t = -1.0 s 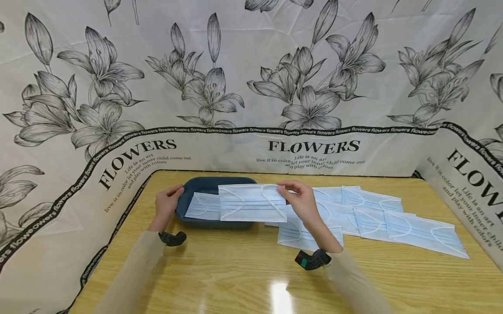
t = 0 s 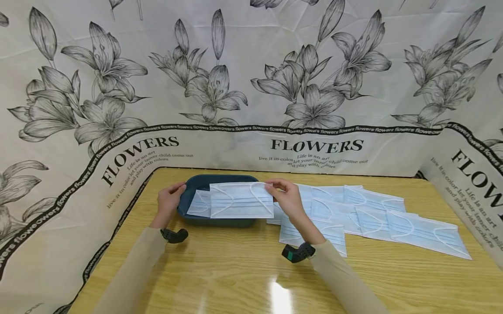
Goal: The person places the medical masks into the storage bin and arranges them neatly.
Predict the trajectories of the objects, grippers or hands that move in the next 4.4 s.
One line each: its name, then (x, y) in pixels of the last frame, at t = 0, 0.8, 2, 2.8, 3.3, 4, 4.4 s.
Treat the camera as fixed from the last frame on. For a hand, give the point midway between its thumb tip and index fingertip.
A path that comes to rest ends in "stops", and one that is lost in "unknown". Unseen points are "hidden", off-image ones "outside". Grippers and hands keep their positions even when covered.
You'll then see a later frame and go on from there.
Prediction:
light blue medical mask: (241, 201) (227, 199) (215, 196) (212, 197) (211, 200) stops
right hand: (273, 182) (259, 182) (244, 179) (239, 181) (238, 183) stops

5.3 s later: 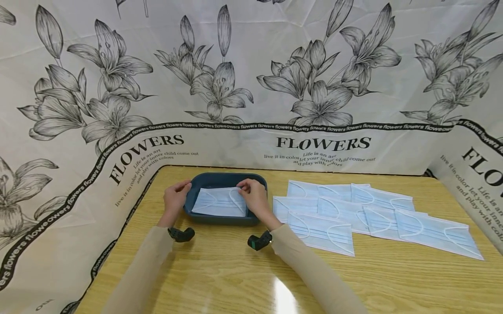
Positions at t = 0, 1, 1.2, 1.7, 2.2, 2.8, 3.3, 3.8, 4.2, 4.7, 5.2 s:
right hand: (246, 187) (247, 187) (246, 186) (247, 183) (249, 185) (262, 191) (278, 194) (296, 198) (312, 197) (332, 194) (353, 196)

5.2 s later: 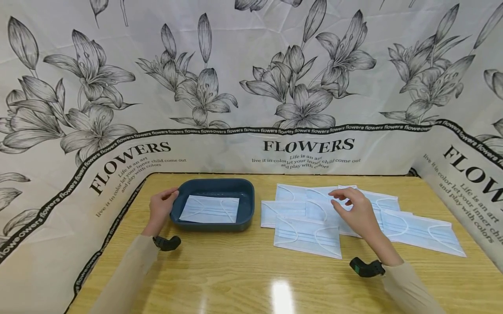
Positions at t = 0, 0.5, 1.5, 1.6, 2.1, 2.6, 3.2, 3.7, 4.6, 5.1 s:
right hand: (338, 197) (363, 196) (402, 198) (405, 199) (418, 203) (435, 207) (448, 215) (451, 219) (452, 223) (453, 226)

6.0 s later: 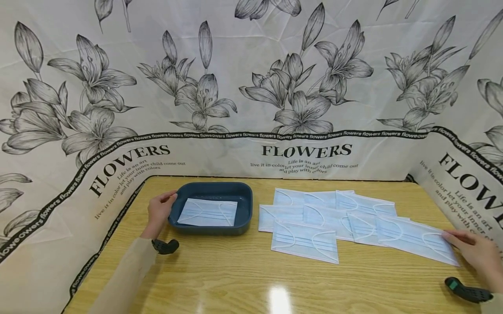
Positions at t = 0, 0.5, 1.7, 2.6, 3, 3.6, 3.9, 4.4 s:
light blue medical mask: (414, 238) (413, 240) (412, 238) (420, 233) (422, 228) (414, 219) (409, 213) (394, 207)
right hand: (456, 231) (454, 228) (453, 229) (460, 222) (471, 219) unknown

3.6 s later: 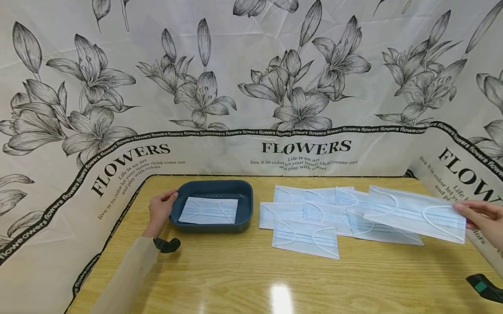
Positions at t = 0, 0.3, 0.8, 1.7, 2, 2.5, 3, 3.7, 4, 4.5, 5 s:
light blue medical mask: (413, 213) (408, 207) (394, 202) (360, 201) (347, 203) (336, 206) (319, 206) (293, 210) (284, 210) (273, 209) (258, 205)

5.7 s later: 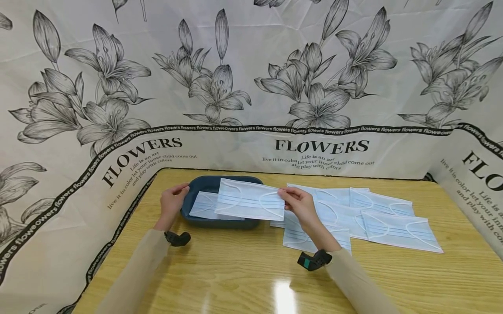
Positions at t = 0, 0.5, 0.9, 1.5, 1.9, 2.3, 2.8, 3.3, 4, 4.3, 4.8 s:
light blue medical mask: (250, 200) (239, 197) (231, 197) (221, 195) (219, 196) (216, 197) (213, 200) (213, 201) (215, 203) stops
right hand: (286, 190) (275, 188) (266, 186) (256, 183) (251, 182) (246, 182) (242, 183) (241, 185) (242, 188) stops

